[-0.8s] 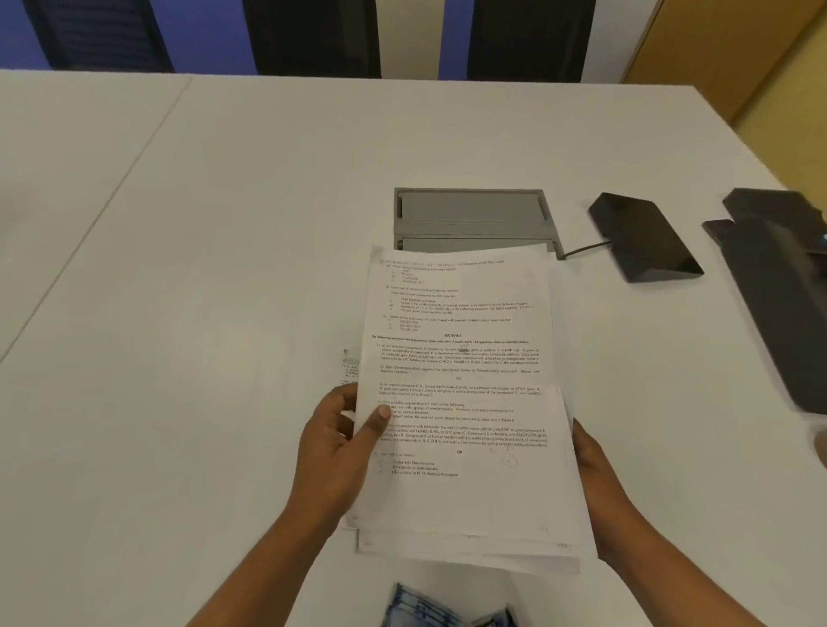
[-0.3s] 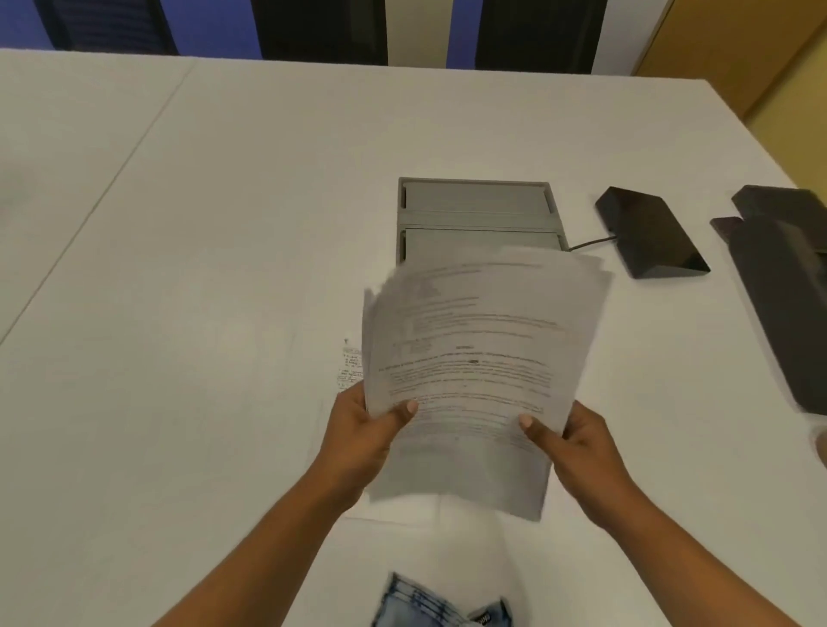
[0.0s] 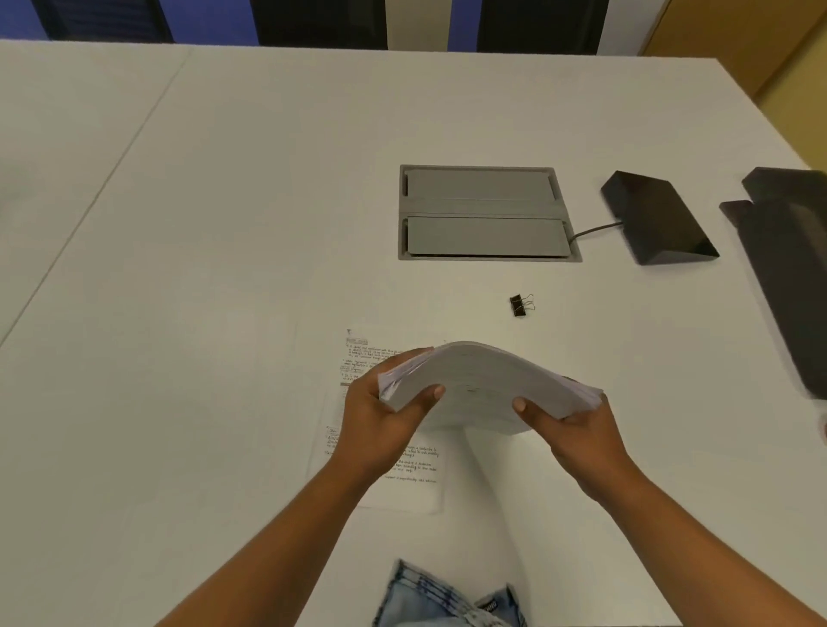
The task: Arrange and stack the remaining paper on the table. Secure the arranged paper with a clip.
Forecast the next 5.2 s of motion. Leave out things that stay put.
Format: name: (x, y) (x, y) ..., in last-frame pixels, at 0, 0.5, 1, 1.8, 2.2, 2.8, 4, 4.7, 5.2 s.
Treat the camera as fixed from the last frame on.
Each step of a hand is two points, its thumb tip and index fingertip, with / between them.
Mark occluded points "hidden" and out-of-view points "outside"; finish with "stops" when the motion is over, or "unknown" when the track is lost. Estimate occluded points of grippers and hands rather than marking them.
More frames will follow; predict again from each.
stack of printed papers: (481, 385) (486, 390) (563, 427) (581, 433) (488, 416) (453, 412) (473, 330) (451, 392) (440, 401)
handwritten sheet with diagram: (388, 424) (388, 424) (381, 419) (342, 371) (453, 400) (449, 410) (455, 321) (445, 375) (435, 381)
left hand: (439, 386)/(433, 351) (428, 360)/(426, 334) (366, 444)/(308, 432) (278, 408)/(284, 404) (368, 434)/(378, 432) (405, 401)/(412, 383) (427, 334)/(427, 309) (405, 327)/(411, 325) (398, 332)/(402, 323)
right hand: (516, 399)/(519, 373) (530, 422)/(524, 410) (582, 462)/(587, 465) (605, 467)/(609, 462) (524, 436)/(518, 431) (518, 421)/(497, 414) (498, 343)/(506, 310) (482, 378)/(474, 375) (507, 352)/(514, 364)

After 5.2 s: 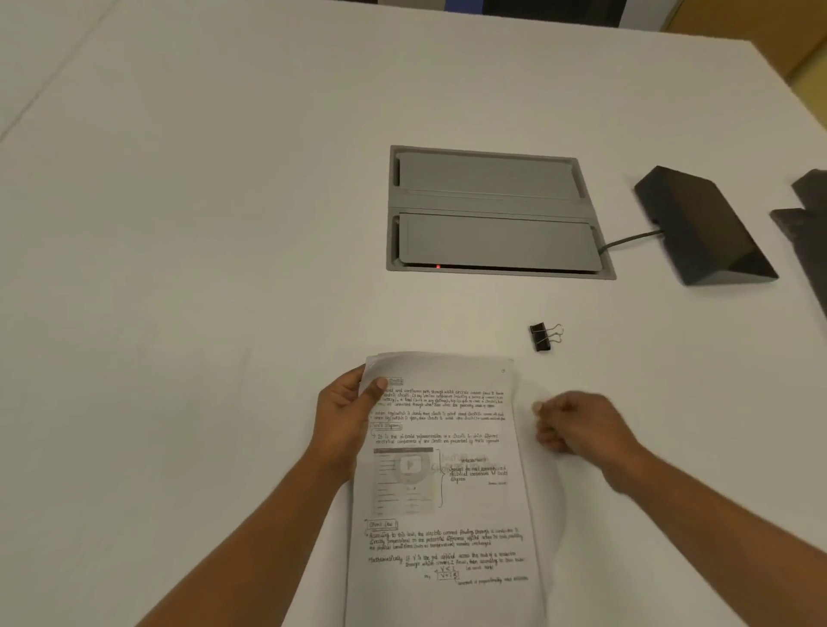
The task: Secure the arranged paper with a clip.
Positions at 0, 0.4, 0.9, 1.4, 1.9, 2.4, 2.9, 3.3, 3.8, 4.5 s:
stack of printed papers: (445, 485) (445, 485) (445, 480) (445, 480) (444, 480) (442, 484) (441, 484) (444, 477) (453, 426) (440, 389)
handwritten sheet with diagram: (445, 485) (445, 485) (445, 480) (445, 480) (444, 480) (442, 484) (441, 484) (444, 477) (453, 426) (440, 389)
black binder clip: (540, 336) (540, 336) (527, 346) (509, 339) (430, 348) (406, 354) (400, 360) (390, 354) (401, 310) (396, 288)
left hand: (387, 381)/(392, 367) (387, 382)/(394, 376) (384, 379)/(394, 376) (382, 379)/(392, 376) (384, 379)/(392, 376) (384, 381)/(392, 380) (383, 381)/(391, 379) (377, 378)/(385, 376) (389, 411)/(396, 403) (409, 442)/(369, 392)
right hand: (533, 407)/(541, 421) (548, 319)/(557, 327) (543, 346)/(547, 342) (522, 340)/(531, 335) (442, 358)/(442, 328) (418, 351)/(416, 339) (410, 363)/(402, 330) (503, 419)/(496, 419) (518, 392)/(498, 391) (494, 401)/(520, 363)

